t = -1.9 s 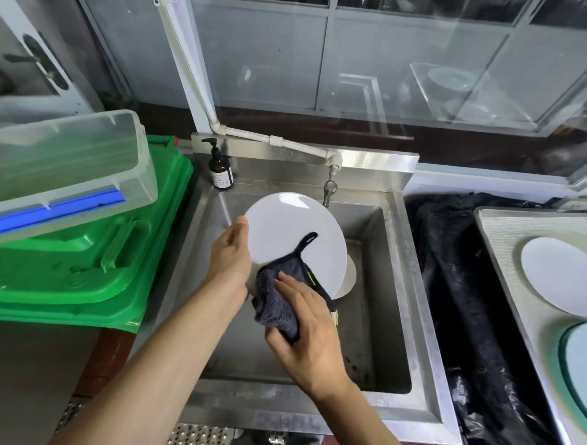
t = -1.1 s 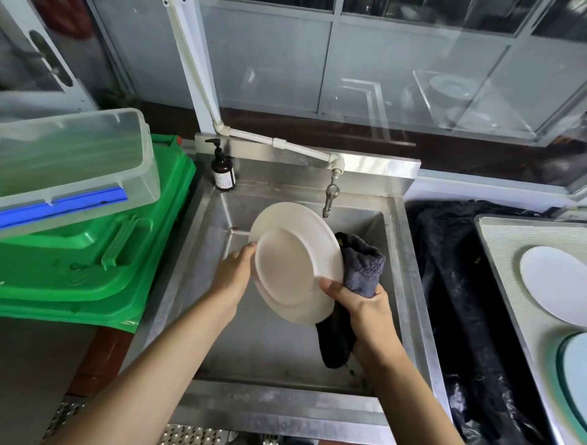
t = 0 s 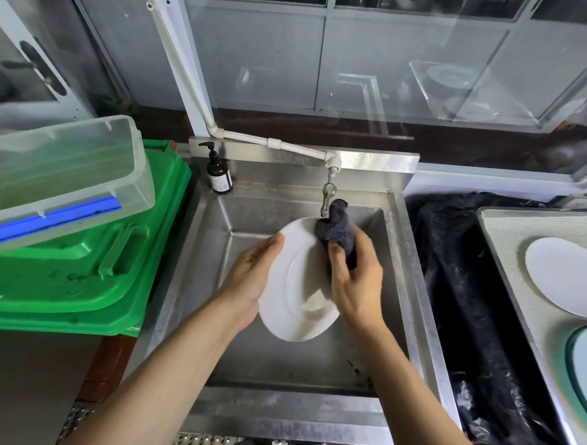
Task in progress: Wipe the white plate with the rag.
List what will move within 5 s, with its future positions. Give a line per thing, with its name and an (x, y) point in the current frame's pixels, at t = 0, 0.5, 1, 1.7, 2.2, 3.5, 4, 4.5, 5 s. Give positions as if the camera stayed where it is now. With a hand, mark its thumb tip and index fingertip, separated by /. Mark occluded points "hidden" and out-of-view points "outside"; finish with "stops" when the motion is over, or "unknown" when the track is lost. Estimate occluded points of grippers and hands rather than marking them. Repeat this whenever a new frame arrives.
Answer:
white plate: (301, 279) (302, 273) (297, 238) (304, 244) (300, 253) (294, 250) (290, 273) (293, 279) (299, 238)
dark grey rag: (336, 231) (302, 226) (289, 277) (294, 243) (311, 234) (291, 273) (322, 223) (331, 215) (281, 279)
left hand: (287, 237)/(297, 237) (284, 234)/(299, 232) (262, 203)/(275, 218) (269, 215)/(283, 221) (269, 223)/(283, 228) (257, 220)/(270, 226) (253, 232)/(265, 235) (255, 232)/(268, 231) (247, 216)/(283, 234)
right hand: (336, 244)/(341, 223) (309, 237)/(313, 216) (289, 302)/(295, 267) (297, 258)/(305, 226) (307, 245)/(317, 218) (293, 298)/(299, 262) (322, 241)/(320, 227) (339, 233)/(335, 233) (279, 310)/(282, 271)

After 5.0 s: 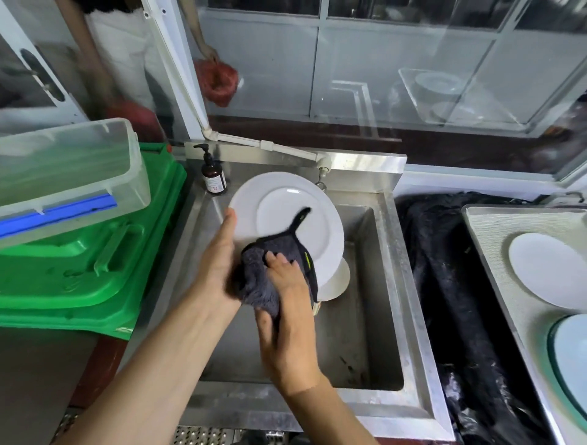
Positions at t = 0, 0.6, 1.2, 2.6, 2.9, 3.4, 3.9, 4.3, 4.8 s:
white plate: (286, 229) (307, 256) (334, 273) (325, 279) (336, 280) (417, 276) (517, 284) (560, 277) (550, 268)
dark grey rag: (271, 271) (388, 291) (406, 311) stops
left hand: (236, 207)/(271, 226) (272, 223)/(287, 220) (310, 239)/(312, 239) (289, 259)/(286, 233) (301, 249)/(305, 234) (385, 247)/(387, 233) (494, 255)/(499, 244) (549, 253)/(553, 244) (538, 257)/(528, 245)
right hand: (266, 294)/(269, 258) (398, 281)/(395, 291) (403, 334)/(404, 308) (380, 292)/(373, 289) (402, 294)/(392, 289) (489, 284)/(488, 278) outside outside outside

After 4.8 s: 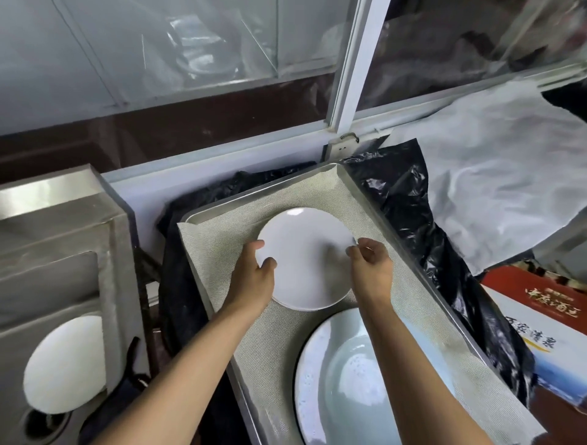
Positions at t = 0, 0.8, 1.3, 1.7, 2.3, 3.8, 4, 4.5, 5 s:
white plate: (66, 364) (66, 364) (66, 364) (66, 364) (66, 364) (70, 364) (67, 364) (33, 394) outside
left hand: (269, 263)/(265, 245) (269, 273)/(268, 252) (196, 315)/(203, 288) (29, 405)/(47, 367) outside (26, 394)/(26, 370) (26, 394)/(26, 370) outside outside
right hand: (352, 251)/(358, 242) (338, 262)/(344, 246) (256, 296)/(256, 274) (111, 371)/(106, 344) outside (116, 360)/(119, 343) (111, 360)/(113, 343) (83, 380)/(88, 363) outside/(2, 427)

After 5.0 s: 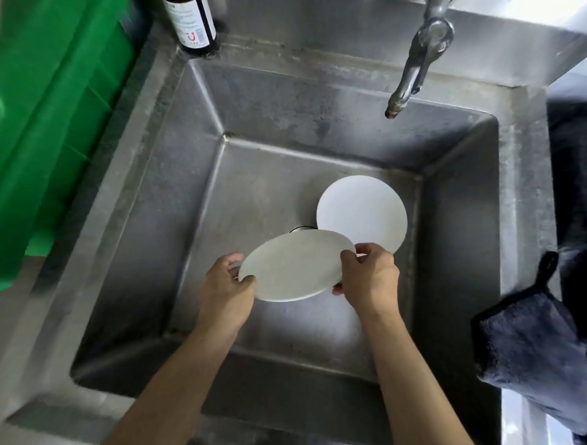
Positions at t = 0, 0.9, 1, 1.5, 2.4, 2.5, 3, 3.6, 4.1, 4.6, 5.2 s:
dark grey rag: (534, 353) (534, 353) (534, 353) (519, 335) (551, 276) (423, 321) (377, 228) hidden hidden hidden hidden
white plate: (296, 265) (328, 268) (336, 270) (390, 330) (513, 408) (504, 400) outside hidden hidden hidden hidden
left hand: (248, 284)/(245, 257) (251, 243)/(274, 249) (257, 239)/(280, 249) (309, 263)/(301, 251) (339, 194)/(394, 224) (280, 212)/(371, 215) unknown
right hand: (352, 254)/(351, 248) (397, 329)/(406, 317) (442, 337)/(441, 325) (512, 383)/(524, 321) outside outside/(485, 307) unknown

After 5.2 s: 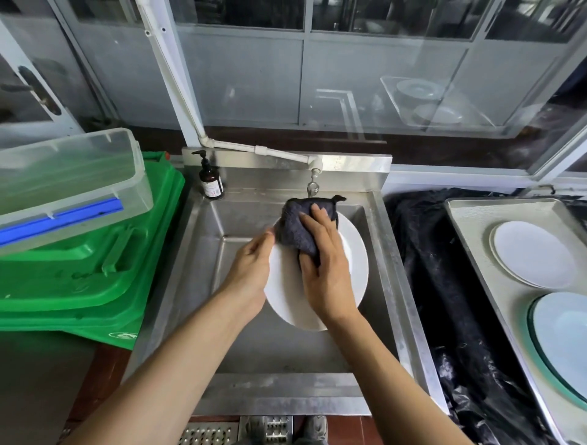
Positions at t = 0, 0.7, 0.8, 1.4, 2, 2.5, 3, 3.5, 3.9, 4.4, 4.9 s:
dark grey rag: (305, 225) (280, 255) (279, 277) (309, 217) (284, 268) (333, 245) (358, 250) (342, 207) (313, 197) (282, 258) (284, 216)
white plate: (315, 268) (300, 248) (293, 246) (292, 257) (280, 233) (284, 240) (294, 233) (298, 244) (291, 251) (291, 220) (300, 233)
left hand: (271, 231)/(284, 235) (253, 212)/(263, 222) (250, 214)/(258, 223) (248, 216)/(255, 226) (229, 206)/(235, 214) (242, 211)/(249, 219) (244, 206)/(259, 211) (266, 208)/(277, 212) (269, 212)/(282, 214) (253, 190)/(261, 198) (257, 201)/(271, 207)
right hand: (303, 248)/(304, 216) (283, 279)/(276, 251) (282, 298)/(275, 269) (307, 236)/(305, 209) (284, 288)/(287, 255) (305, 252)/(315, 240) (341, 234)/(341, 234) (340, 219)/(344, 200) (313, 214)/(313, 190) (282, 279)/(280, 250) (283, 244)/(282, 213)

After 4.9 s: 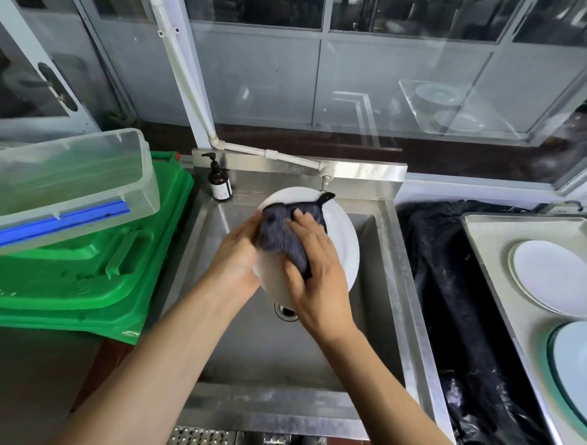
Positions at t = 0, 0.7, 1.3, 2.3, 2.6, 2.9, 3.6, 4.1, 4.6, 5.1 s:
dark grey rag: (289, 232) (297, 253) (289, 214) (286, 278) (350, 269) (367, 221) (335, 257) (417, 294) (426, 317) (415, 331)
white plate: (305, 249) (299, 244) (311, 266) (298, 233) (294, 232) (311, 248) (334, 256) (342, 289) (357, 280) (355, 289)
left hand: (263, 215)/(277, 220) (254, 209)/(267, 214) (275, 229)/(289, 233) (252, 209)/(273, 229) (248, 204)/(265, 206) (272, 212)/(285, 214) (298, 224)/(306, 230) (315, 257)/(315, 261) (339, 251)/(344, 266) (383, 315)/(384, 304)
right hand: (287, 262)/(288, 228) (295, 274)/(298, 241) (287, 231)/(291, 201) (278, 299)/(283, 269) (349, 273)/(352, 257) (362, 231)/(363, 220) (329, 282)/(331, 251) (415, 306)/(416, 295) (401, 315)/(404, 302) (404, 290)/(402, 306)

